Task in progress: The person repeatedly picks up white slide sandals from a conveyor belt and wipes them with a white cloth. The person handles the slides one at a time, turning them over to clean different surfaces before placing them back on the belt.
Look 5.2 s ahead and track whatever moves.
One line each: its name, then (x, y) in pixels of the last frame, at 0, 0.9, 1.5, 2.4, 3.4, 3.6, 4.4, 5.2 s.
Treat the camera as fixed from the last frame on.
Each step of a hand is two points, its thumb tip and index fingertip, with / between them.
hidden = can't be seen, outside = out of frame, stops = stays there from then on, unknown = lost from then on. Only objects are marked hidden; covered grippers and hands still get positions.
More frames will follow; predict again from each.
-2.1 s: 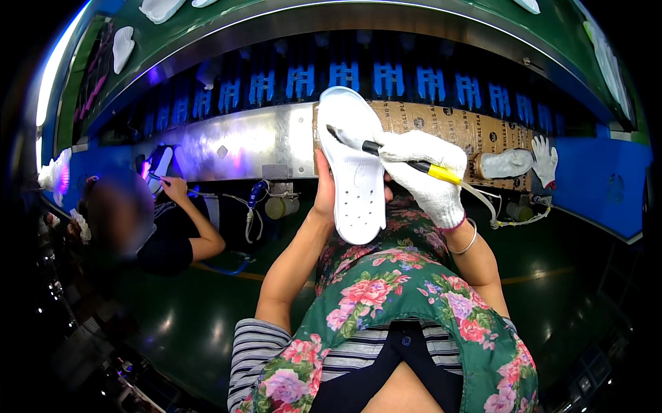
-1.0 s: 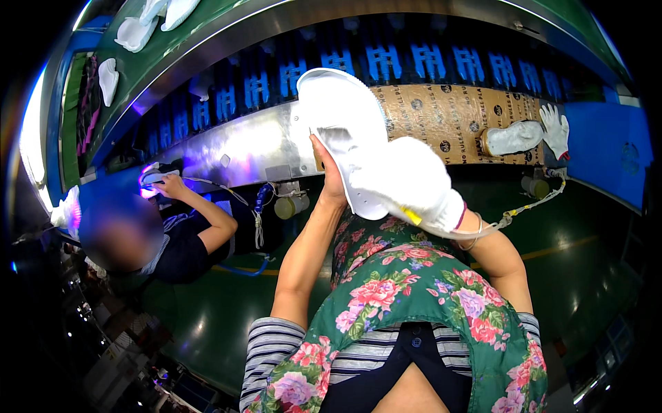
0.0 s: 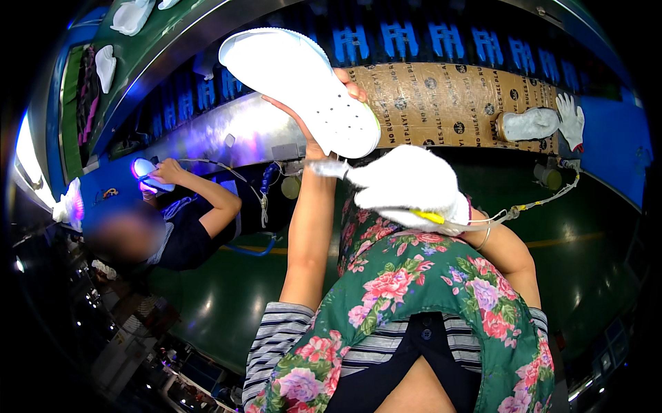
white perforated shoe sole: (302, 91) (383, 98) (380, 114) (364, 119) (366, 87) (345, 83) (347, 71) (349, 71)
yellow-handled brush with hose: (388, 200) (389, 198) (395, 202) (420, 159) (413, 139) (402, 147) (427, 147) (433, 174)
left hand: (258, 106)/(340, 81) (340, 76)/(395, 95) (375, 78)/(389, 102) (315, 127)/(360, 101) (331, 109)/(386, 75) (316, 110)/(377, 67) (314, 97)/(385, 58) (304, 94)/(372, 51)
right hand: (375, 198)/(363, 195) (375, 198)/(361, 188) (392, 200)/(374, 195) (403, 158)/(395, 145) (397, 136)/(393, 123) (392, 140)/(386, 127) (402, 155)/(401, 136) (418, 169)/(415, 160)

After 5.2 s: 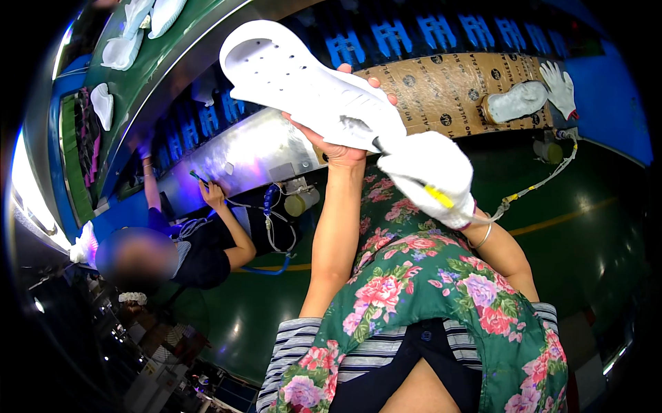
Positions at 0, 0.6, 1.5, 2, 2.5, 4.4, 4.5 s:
white perforated shoe sole: (313, 88) (315, 89) (382, 96) (382, 117) (365, 91) hidden hidden
white perforated shoe sole: (167, 14) (167, 14) hidden hidden hidden (181, 27) (180, 35)
yellow-handled brush with hose: (409, 173) (418, 164) (400, 203) (448, 92) (460, 139) (412, 134) (411, 134)
left hand: (277, 118)/(331, 64) (273, 116)/(361, 85) (317, 88)/(390, 92) (336, 104)/(397, 103) (310, 95)/(370, 87) (195, 87)/(181, 90) (191, 82)/(188, 93)
right hand: (394, 171)/(386, 163) (395, 173)/(392, 165) (386, 206)/(378, 203) (429, 101)/(425, 85) (457, 148)/(459, 135) (412, 133)/(408, 123) (409, 133)/(405, 122)

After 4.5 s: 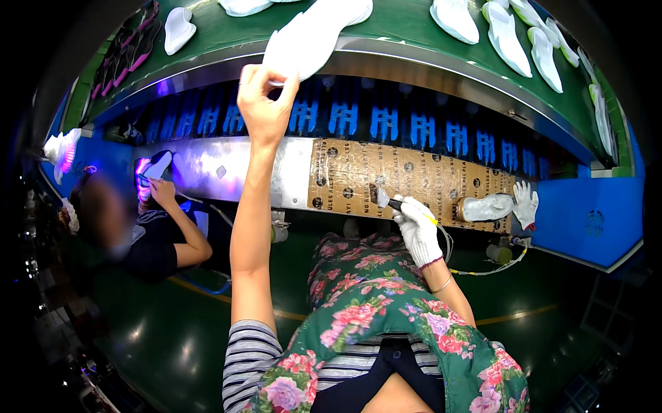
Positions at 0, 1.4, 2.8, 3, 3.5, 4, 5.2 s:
white perforated shoe sole: (313, 35) (370, 203) (311, 157) (311, 153) (331, 147) (373, 181) (355, 199)
yellow-handled brush with hose: (407, 209) (389, 207) (357, 254) (356, 252) (357, 242) (354, 254) (398, 222)
left hand: (293, 77)/(285, 82) (334, 188)/(377, 177) (268, 153)/(347, 159) (267, 150)/(345, 154) (289, 134)/(359, 139) (355, 159)/(378, 174) (350, 193)/(366, 191)
right hand: (406, 207)/(405, 198) (381, 206)/(377, 186) (343, 252)/(339, 244) (346, 249)/(341, 245) (349, 242)/(342, 234) (346, 262)/(338, 256) (386, 225)/(384, 213)

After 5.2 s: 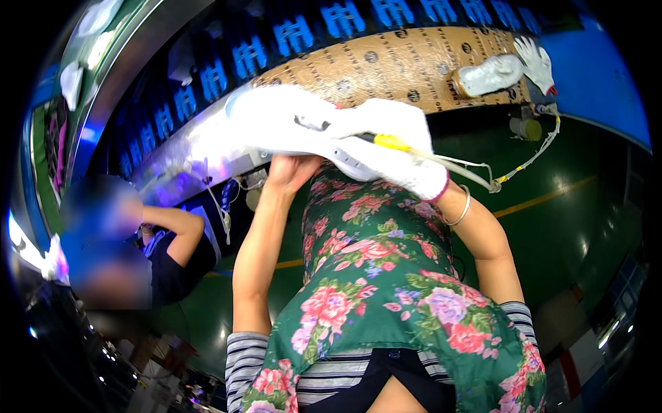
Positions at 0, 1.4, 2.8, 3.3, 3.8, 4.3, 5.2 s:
white perforated shoe sole: (305, 126) (292, 90) (234, 65) (246, 66) (258, 73) (316, 73) (320, 88)
yellow-handled brush with hose: (357, 135) (325, 133) (339, 145) (344, 163) (350, 184) (332, 204) (413, 61)
left hand: (294, 123)/(318, 110) (258, 126)/(310, 82) (205, 103)/(270, 39) (198, 111)/(266, 40) (203, 106)/(290, 61) (223, 75)/(318, 66) (252, 100)/(334, 83)
right hand: (340, 148)/(331, 133) (313, 147)/(294, 116) (319, 151)/(310, 138) (330, 162)/(316, 156) (328, 192)/(316, 182) (323, 207)/(302, 206) (392, 66)/(387, 49)

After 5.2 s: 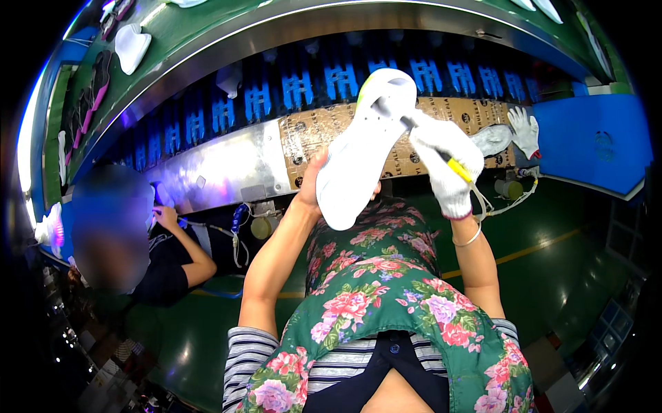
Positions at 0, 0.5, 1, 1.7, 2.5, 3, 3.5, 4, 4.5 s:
white perforated shoe sole: (364, 148) (352, 121) (333, 21) hidden hidden hidden hidden hidden hidden
white perforated shoe sole: outside outside outside outside (309, 189) (332, 168) (317, 164) (294, 156) (256, 142)
yellow-handled brush with hose: (432, 142) (434, 180) (438, 180) (407, 178) (343, 164) (357, 156) (340, 207) (350, 195) (336, 219)
left hand: (316, 144)/(372, 145) (311, 157)/(348, 126) (258, 73)/(366, 1) (216, 16)/(212, 3) (285, 178)/(343, 169) (302, 170)/(348, 144) (286, 169)/(332, 149) (262, 166)/(310, 139) (226, 160)/(298, 141)
right hand: (418, 143)/(418, 132) (424, 187)/(430, 176) (434, 179)/(438, 169) (401, 178)/(400, 169) (338, 175)/(334, 166) (350, 156)/(334, 143) (336, 202)/(321, 193) (337, 202)/(327, 190) (325, 223)/(313, 219)

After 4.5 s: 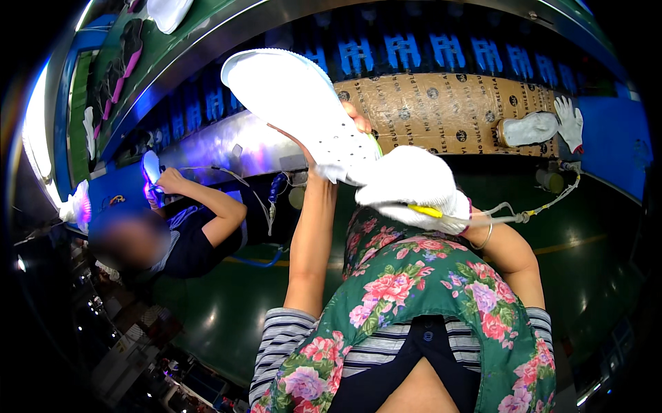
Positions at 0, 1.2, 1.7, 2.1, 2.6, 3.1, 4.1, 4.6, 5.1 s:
white perforated shoe sole: (302, 112) (368, 108) (377, 129) (361, 106) (359, 131) (358, 110) (345, 83) (345, 81) (337, 78)
yellow-handled brush with hose: (385, 198) (377, 209) (381, 188) (410, 166) (414, 140) (415, 155) (413, 149) (399, 171) (412, 177)
left hand: (265, 129)/(346, 111) (332, 90)/(381, 98) (384, 99)/(384, 114) (337, 74)/(386, 96) (346, 128)/(374, 115) (311, 132)/(368, 92) (311, 119)/(375, 76) (311, 111)/(386, 77) (299, 109)/(368, 65)
right hand: (372, 201)/(361, 197) (373, 219)/(360, 216) (377, 197)/(366, 195) (394, 174)/(387, 162) (400, 143)/(393, 137) (398, 158)/(389, 139) (390, 153)/(386, 136) (389, 164)/(382, 153) (401, 178)/(397, 170)

